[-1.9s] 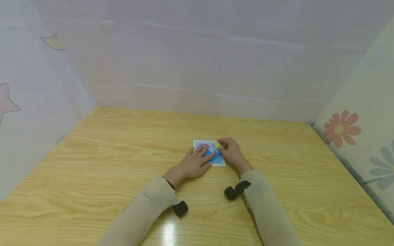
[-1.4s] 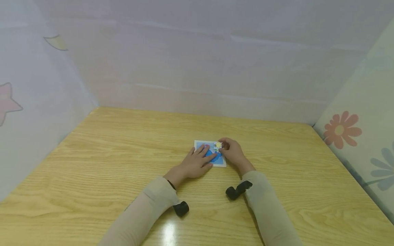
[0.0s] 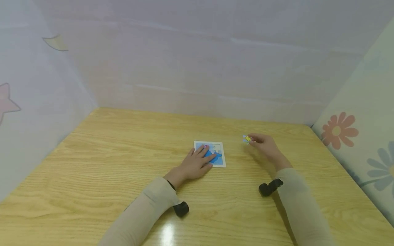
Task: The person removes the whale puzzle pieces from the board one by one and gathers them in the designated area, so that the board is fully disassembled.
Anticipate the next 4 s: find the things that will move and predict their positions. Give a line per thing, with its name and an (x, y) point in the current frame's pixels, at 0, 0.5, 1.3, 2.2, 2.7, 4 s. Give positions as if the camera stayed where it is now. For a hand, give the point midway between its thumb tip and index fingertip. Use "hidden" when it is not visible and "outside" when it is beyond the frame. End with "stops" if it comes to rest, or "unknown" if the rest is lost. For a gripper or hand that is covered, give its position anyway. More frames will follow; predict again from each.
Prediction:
puzzle piece with yellow sun: (247, 139) (263, 142) (275, 148) stops
right hand: (243, 139) (261, 141) (273, 146) (272, 149) (272, 145) (221, 137)

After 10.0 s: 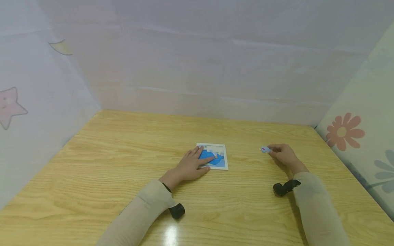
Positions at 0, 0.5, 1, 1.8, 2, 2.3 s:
right hand: (264, 149) (266, 146) (264, 139) (222, 138) (213, 139) (205, 144)

